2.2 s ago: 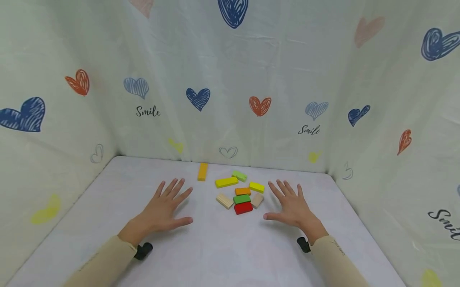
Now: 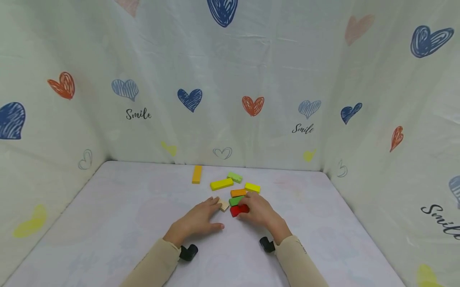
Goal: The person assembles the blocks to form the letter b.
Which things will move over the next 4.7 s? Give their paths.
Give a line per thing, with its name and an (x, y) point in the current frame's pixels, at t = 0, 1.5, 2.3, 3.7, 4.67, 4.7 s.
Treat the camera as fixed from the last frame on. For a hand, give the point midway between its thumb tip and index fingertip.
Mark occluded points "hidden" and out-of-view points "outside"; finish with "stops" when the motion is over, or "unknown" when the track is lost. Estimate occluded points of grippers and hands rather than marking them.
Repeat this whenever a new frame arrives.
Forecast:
red block: (239, 210) (232, 219) (222, 222) (209, 230) (204, 230) (204, 230)
plain wooden block: hidden (216, 209) (207, 211) (205, 211) stops
right hand: (235, 214) (230, 222) (218, 225) (206, 233) (200, 233) (199, 234)

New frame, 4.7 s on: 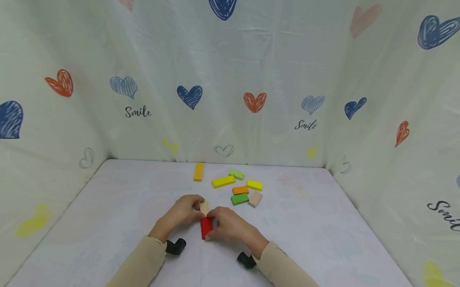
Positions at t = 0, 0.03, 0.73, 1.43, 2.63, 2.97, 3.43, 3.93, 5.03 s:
red block: (206, 228) (206, 228) (196, 231) stops
left hand: (201, 211) (201, 212) (192, 215) (193, 215) (195, 222) (196, 227) stops
right hand: (202, 232) (202, 232) (191, 235) (191, 235) (208, 200) (204, 185) (197, 176) (194, 175) (196, 181)

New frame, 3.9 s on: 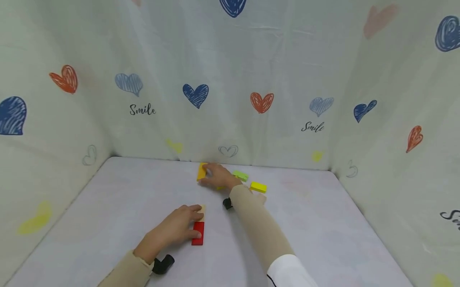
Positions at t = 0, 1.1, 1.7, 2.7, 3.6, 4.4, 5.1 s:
long light-orange block: (202, 172) (202, 179) (200, 180) (203, 187) (202, 196) (202, 196) (204, 200)
right hand: (198, 175) (199, 182) (199, 181) (199, 189) (197, 197) (198, 197) (200, 202)

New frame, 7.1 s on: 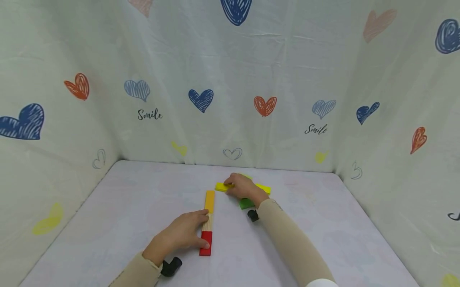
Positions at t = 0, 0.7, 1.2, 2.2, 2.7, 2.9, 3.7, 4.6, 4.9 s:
long yellow block: (226, 187) (222, 190) (220, 189) (220, 185) (218, 181) (215, 181) (212, 182) stops
right hand: (222, 189) (221, 194) (217, 193) (215, 188) (215, 183) (213, 183) (209, 184) stops

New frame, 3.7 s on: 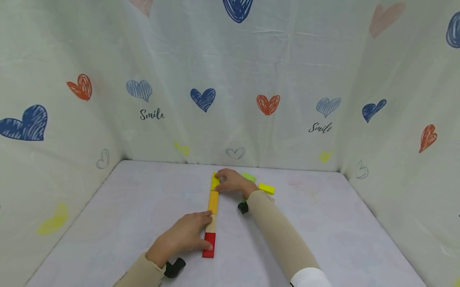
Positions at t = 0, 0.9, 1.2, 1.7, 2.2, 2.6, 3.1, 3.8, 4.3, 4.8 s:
right hand: (212, 184) (211, 185) (210, 186) (210, 186) (214, 186) (226, 186) (238, 194) (245, 202) (246, 206) (249, 207)

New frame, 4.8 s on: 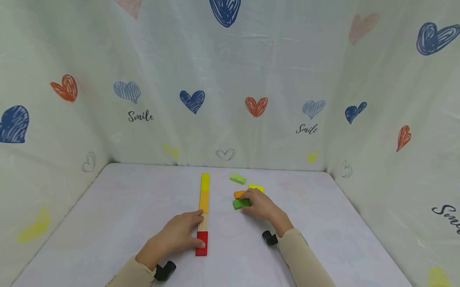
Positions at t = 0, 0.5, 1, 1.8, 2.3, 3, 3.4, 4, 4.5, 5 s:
dark green block: (242, 203) (241, 205) (241, 206) (229, 207) (220, 206) stops
right hand: (239, 207) (239, 208) (238, 208) (225, 209) (216, 209) (212, 210) (212, 210) (212, 210) (212, 209) (227, 199)

